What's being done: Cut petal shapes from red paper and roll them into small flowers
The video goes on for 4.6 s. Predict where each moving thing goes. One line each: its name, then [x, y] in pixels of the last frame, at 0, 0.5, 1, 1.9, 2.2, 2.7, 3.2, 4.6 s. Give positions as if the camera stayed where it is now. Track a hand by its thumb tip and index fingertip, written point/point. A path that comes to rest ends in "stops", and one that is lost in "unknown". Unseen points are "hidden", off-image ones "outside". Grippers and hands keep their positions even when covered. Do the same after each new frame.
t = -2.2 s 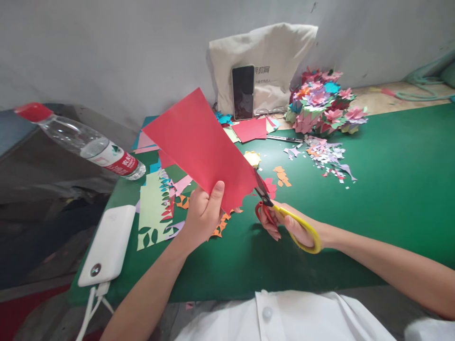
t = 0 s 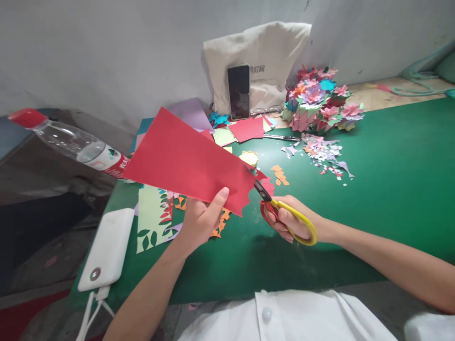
red paper sheet: [186, 161] [164, 160] [167, 168] [178, 174] [188, 172] stops
red and yellow scissors: [273, 204] [280, 203] [262, 226] [212, 219] [211, 221] [211, 222] [212, 222] [210, 218]
red paper petal: hidden [230, 186] [230, 186] [230, 186] [229, 186] [248, 191] hidden [253, 192]
left hand: [229, 188]/[221, 211] [210, 174]/[210, 184] [200, 170]/[207, 181] [196, 183]/[196, 189] [203, 183]/[201, 191] [203, 182]/[198, 194] [203, 183]/[199, 193] [199, 182]/[193, 193]
right hand: [280, 213]/[275, 222] [288, 218]/[277, 219] [255, 242]/[264, 222] [252, 209]/[243, 194] [244, 218]/[229, 191] [260, 214]/[249, 197] [251, 214]/[242, 190] [327, 181]/[325, 184]

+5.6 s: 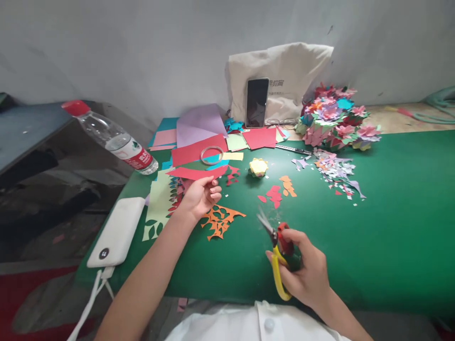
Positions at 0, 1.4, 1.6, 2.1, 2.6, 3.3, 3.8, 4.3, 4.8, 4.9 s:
red and yellow scissors: [278, 244] hidden [294, 184] [277, 179] [270, 177] [293, 151] [298, 168] [292, 160] stops
thin tape roll: [211, 156] [231, 168] [240, 183] [246, 186] [247, 195] [230, 181] [219, 179] stops
left hand: [214, 169]/[221, 171] [234, 175]/[227, 165] [242, 186]/[239, 176] [247, 192]/[246, 184] [247, 195]/[248, 189] [230, 182]/[233, 178] [226, 183]/[234, 179] [273, 184]/[277, 185] [266, 185]/[270, 181] [266, 184]/[269, 180]

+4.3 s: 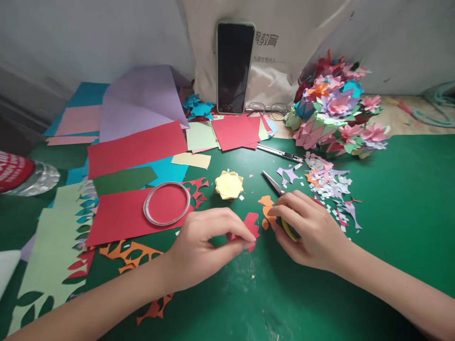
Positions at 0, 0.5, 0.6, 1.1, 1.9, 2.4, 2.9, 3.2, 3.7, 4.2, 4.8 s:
orange paper petal: hidden [266, 225] [265, 225] [258, 234] [236, 224] [234, 222] [234, 219] [232, 221] [232, 219] stops
left hand: [247, 237]/[254, 247] [239, 226]/[243, 226] [238, 224]/[243, 224] [240, 232]/[246, 228] [238, 227]/[236, 220] [236, 227]/[235, 220] [234, 222]/[234, 219] [231, 223]/[231, 224] [232, 220]/[231, 218] stops
right hand: [274, 221]/[271, 219] [270, 221]/[269, 222] [270, 221]/[269, 224] [265, 230]/[266, 235] [229, 107]/[244, 99] [228, 106]/[244, 100] [227, 100]/[243, 98] [229, 154]/[227, 136] [229, 195]/[214, 178] [241, 104]/[247, 94] [245, 78]/[248, 84]

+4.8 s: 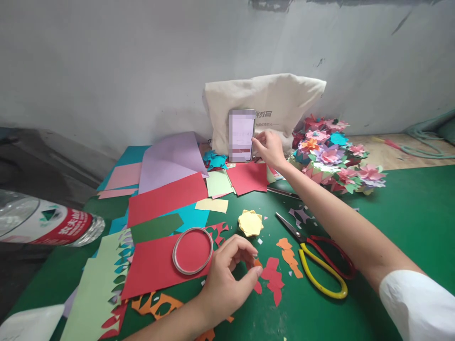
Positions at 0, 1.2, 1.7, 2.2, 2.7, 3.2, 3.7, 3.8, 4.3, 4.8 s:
orange paper petal: [257, 262] [256, 262] [257, 262] [257, 263] [257, 262] [256, 263] [257, 263] [257, 262] [262, 269] [272, 287]
left hand: [257, 268]/[256, 261] [255, 265]/[255, 258] [254, 265]/[256, 260] [254, 266]/[257, 262] [255, 266]/[257, 262] [254, 267]/[257, 262] [254, 267]/[257, 262] [254, 267]/[257, 262] [261, 271]/[258, 265] [268, 284]/[268, 284]
right hand: [252, 138]/[255, 141] [249, 133]/[252, 127] unknown

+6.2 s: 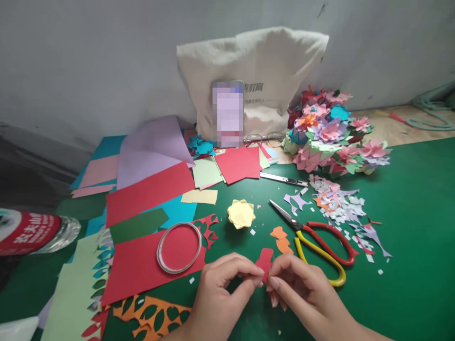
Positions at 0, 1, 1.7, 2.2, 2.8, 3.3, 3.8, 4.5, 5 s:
left hand: [255, 275]/[265, 281] [259, 277]/[263, 283] [258, 277]/[268, 280] [260, 280]/[266, 282] [262, 281]/[264, 292] [260, 286]/[266, 297] [262, 286]/[270, 298] [260, 283]/[268, 297] [256, 277]/[259, 291]
right hand: [269, 278]/[268, 288] [268, 280]/[266, 279] [270, 277]/[268, 285] [270, 281]/[267, 289] [272, 284]/[270, 294] [271, 283]/[271, 292] [276, 286]/[272, 295] [276, 289]/[274, 300] [275, 279]/[275, 288]

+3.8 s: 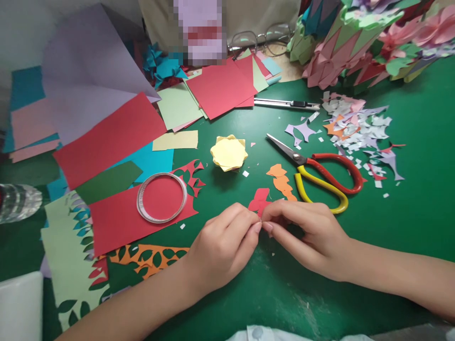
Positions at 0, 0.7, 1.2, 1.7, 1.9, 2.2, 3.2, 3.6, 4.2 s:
orange paper petal: [262, 223] [260, 223] [266, 218] [256, 212] [257, 214] [255, 213] [257, 208] [253, 205] [255, 220]
left hand: [254, 225]/[263, 233] [252, 222]/[261, 233] [248, 218]/[251, 230] [251, 220]/[258, 232] [250, 220]/[256, 232] [249, 217]/[253, 232] [251, 219]/[260, 226] [244, 214]/[254, 215] [247, 221]/[251, 221]
right hand: [270, 223]/[265, 232] [270, 226]/[267, 235] [269, 218]/[268, 226] [273, 216]/[257, 215] [278, 217]/[264, 220] [279, 217]/[275, 219] [350, 119]/[352, 120] [348, 120]/[360, 122] [274, 223]/[268, 222]

